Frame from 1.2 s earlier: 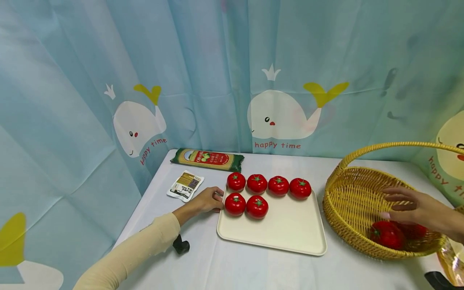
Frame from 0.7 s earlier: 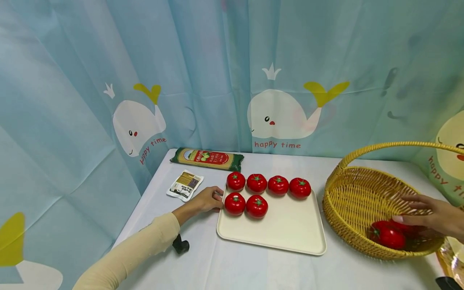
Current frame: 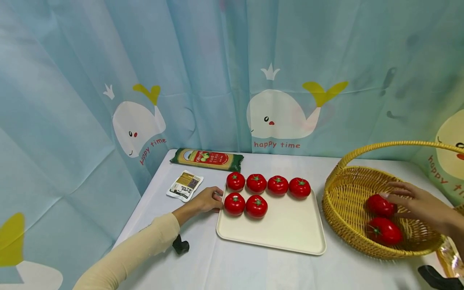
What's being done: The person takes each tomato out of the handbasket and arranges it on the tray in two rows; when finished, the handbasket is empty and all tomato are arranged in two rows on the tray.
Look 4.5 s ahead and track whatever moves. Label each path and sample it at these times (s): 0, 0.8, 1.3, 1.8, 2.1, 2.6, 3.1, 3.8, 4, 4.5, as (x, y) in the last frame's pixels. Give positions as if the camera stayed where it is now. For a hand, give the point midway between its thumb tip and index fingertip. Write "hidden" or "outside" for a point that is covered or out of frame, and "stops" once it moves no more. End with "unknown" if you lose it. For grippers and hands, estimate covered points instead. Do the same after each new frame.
red tomato: (381, 205) (380, 206) (380, 205) (379, 205) (378, 205) (369, 198) (365, 192) (364, 188) stops
right hand: (399, 189) (387, 183) (385, 188) unknown

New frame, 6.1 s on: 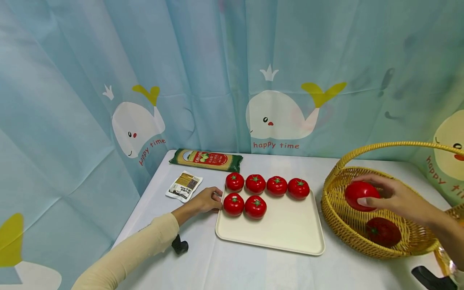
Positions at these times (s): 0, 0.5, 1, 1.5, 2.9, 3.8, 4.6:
red tomato: (362, 196) (355, 198) (347, 203) (337, 205) (312, 211) (304, 216) (293, 214)
right hand: (366, 191) (359, 193) (349, 200) (337, 204) (311, 203) (304, 210) (296, 211)

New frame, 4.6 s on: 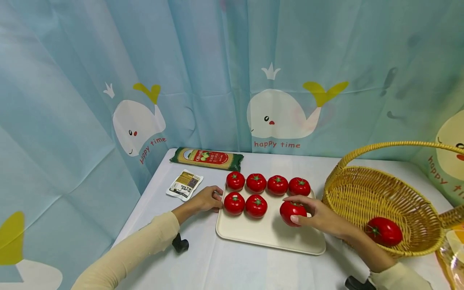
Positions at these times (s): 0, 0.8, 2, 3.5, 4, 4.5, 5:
red tomato: (294, 213) (288, 209) (283, 208) (280, 207) stops
right hand: (296, 210) (292, 208) (287, 206) (286, 208) (288, 204) (304, 200) (352, 199)

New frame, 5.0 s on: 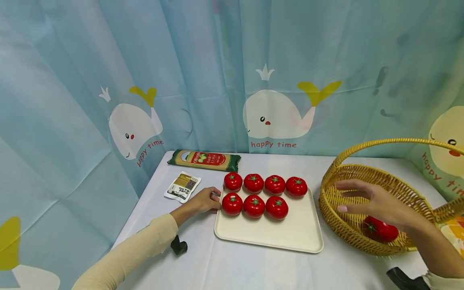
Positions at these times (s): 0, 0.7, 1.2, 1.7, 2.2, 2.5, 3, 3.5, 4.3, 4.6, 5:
red tomato: (380, 229) (378, 227) (362, 204) (370, 205) (390, 216) (390, 216) (392, 218) (387, 217) (365, 205) (361, 205) (359, 206)
right hand: (348, 197) (374, 209) (367, 191) (372, 184) (376, 183) (382, 187) (389, 195) (383, 199) (368, 197) (363, 198) (361, 200)

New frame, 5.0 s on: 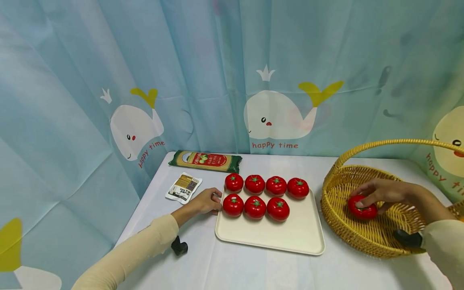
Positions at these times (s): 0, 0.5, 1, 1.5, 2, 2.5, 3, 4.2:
red tomato: (362, 207) (360, 206) (357, 203) (359, 202) (357, 203) (356, 205) (350, 204) (331, 200)
right hand: (363, 202) (361, 200) (359, 195) (362, 192) (360, 192) (358, 198) (355, 204) (335, 198)

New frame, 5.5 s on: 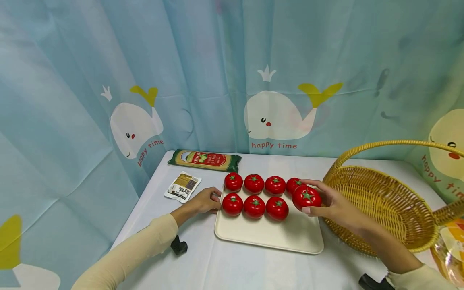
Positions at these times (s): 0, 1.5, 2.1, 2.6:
red tomato: (307, 199) (302, 211) stops
right hand: (311, 196) (306, 209) (306, 211) (310, 210)

